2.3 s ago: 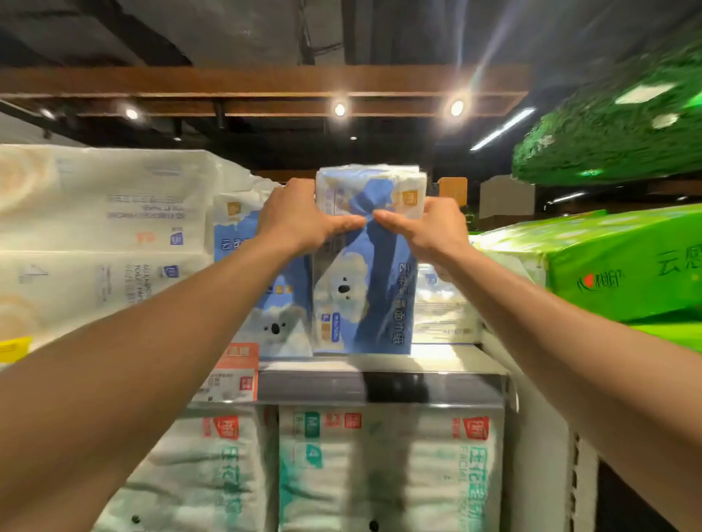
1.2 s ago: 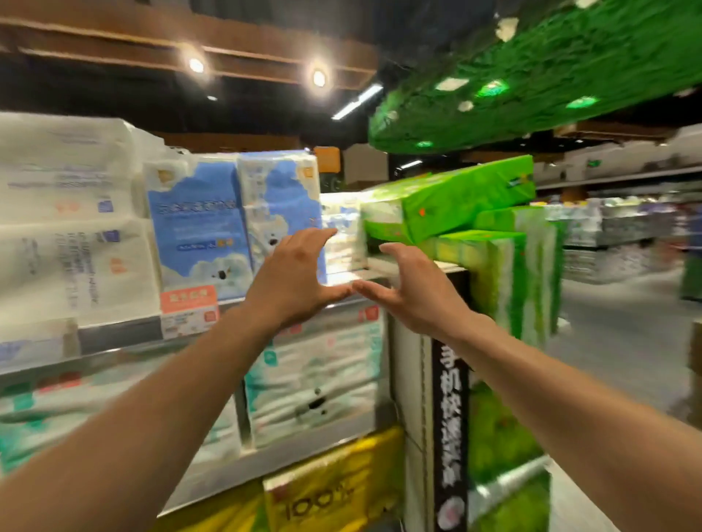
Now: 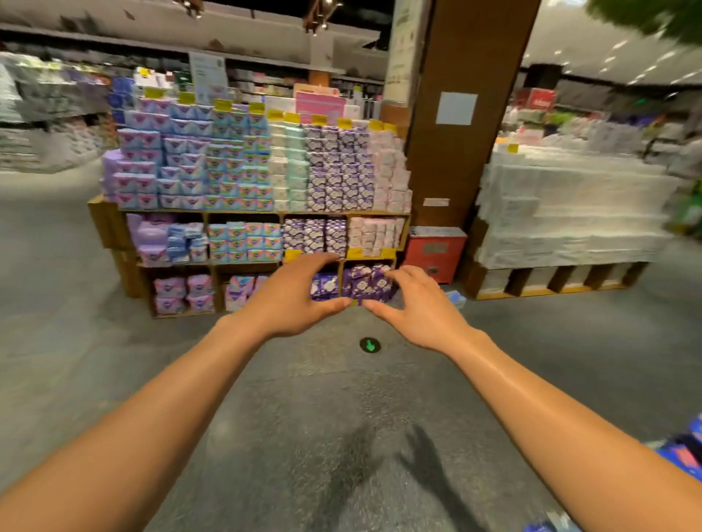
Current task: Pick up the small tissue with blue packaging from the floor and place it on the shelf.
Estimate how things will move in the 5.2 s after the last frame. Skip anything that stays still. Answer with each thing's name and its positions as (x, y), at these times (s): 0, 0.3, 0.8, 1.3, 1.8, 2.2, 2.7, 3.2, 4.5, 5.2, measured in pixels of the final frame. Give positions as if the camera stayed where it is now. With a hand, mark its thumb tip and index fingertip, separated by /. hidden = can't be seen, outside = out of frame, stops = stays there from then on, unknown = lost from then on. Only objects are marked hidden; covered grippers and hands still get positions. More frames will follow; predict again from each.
small blue koala tissue pack: (454, 298) (454, 298) (454, 298) (454, 298) (454, 298) (454, 298) (454, 298) (449, 298) (475, 196) (429, 174)
left hand: (350, 301)/(337, 255) (397, 230)/(394, 204) (460, 208)/(458, 195) (461, 190)/(459, 184) (475, 192)/(475, 189) (473, 214)/(472, 211) (458, 263)/(456, 261) (454, 291)/(450, 291) (473, 191)/(468, 192) (425, 164)/(414, 166)
right hand: (363, 301)/(384, 275) (417, 240)/(437, 233) (475, 211)/(488, 210) (469, 196)/(478, 199) (482, 196)/(490, 201) (479, 215)/(487, 220) (463, 265)/(470, 271) (456, 293)/(459, 300) (477, 196)/(479, 194) (427, 167)/(425, 167)

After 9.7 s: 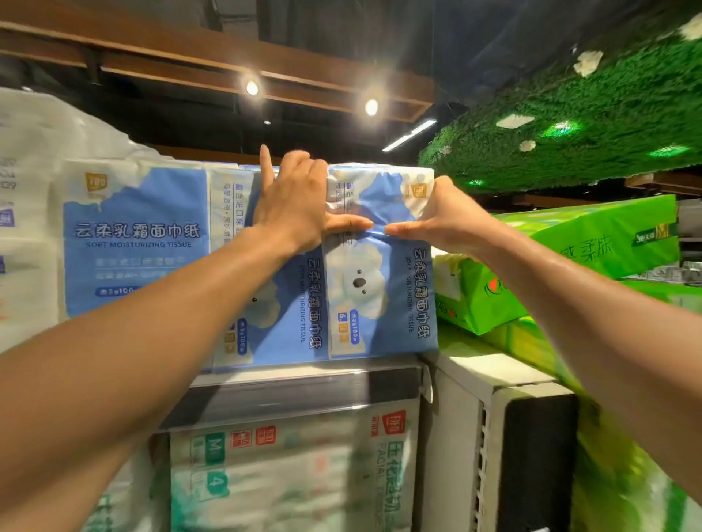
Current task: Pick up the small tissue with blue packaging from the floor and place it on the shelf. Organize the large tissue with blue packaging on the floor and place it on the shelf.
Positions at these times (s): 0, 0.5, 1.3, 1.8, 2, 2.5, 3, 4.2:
small blue koala tissue pack: (381, 263) (375, 271) (374, 275) (229, 319) (229, 319) hidden hidden hidden
left hand: (374, 219)/(319, 188) (368, 232)/(319, 184) (278, 267)/(244, 163) outside unknown
right hand: (369, 235)/(411, 208) (384, 287)/(429, 224) (339, 303)/(388, 189) outside/(141, 365) unknown

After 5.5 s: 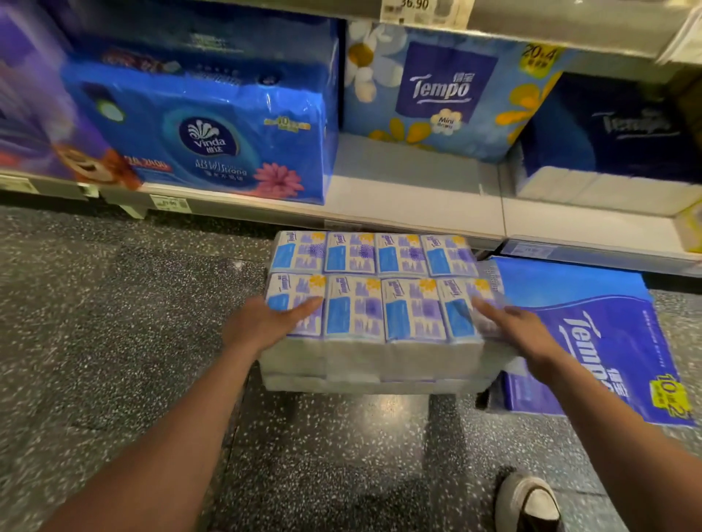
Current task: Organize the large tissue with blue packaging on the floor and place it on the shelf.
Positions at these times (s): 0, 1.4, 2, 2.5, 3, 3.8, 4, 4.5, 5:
light blue floral Tempo tissue multipack: (378, 310) (395, 305) (497, 148) (495, 160) (465, 141) (448, 148) stops
left hand: (320, 297)/(297, 314) (304, 314)/(290, 300) (373, 143)/(331, 118) (405, 155)/(362, 124) (405, 125)/(344, 117) (415, 139)/(348, 74) (495, 155)/(416, 82) outside (599, 317)/(522, 275)
right hand: (469, 297)/(477, 315) (487, 340)/(495, 329) (642, 208)/(665, 160) (599, 206)/(625, 167) (556, 169)/(580, 132) (557, 195)/(610, 148) outside outside outside

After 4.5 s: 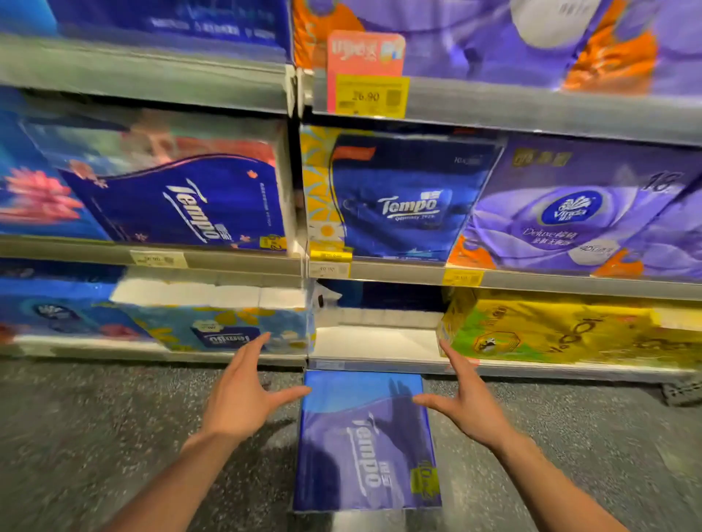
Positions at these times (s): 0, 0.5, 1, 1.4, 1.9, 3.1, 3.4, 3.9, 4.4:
large dark blue Tempo tissue pack: (365, 441) (365, 441) (366, 446) (367, 451) (376, 409) (395, 337) (395, 332) (394, 318) (389, 322)
left hand: (311, 389)/(269, 330) (337, 426)/(297, 394) (334, 407)/(319, 409) (321, 402)/(294, 409) (325, 378)/(316, 367) (322, 337)/(321, 322) (351, 372)/(320, 347) (353, 340)/(336, 339) (357, 337)/(329, 329)
right hand: (411, 397)/(437, 339) (417, 419)/(438, 382) (412, 404)/(413, 413) (415, 405)/(409, 409) (440, 382)/(441, 370) (432, 346)/(449, 325) (429, 358)/(442, 340) (426, 347)/(444, 331) (422, 333)/(436, 321)

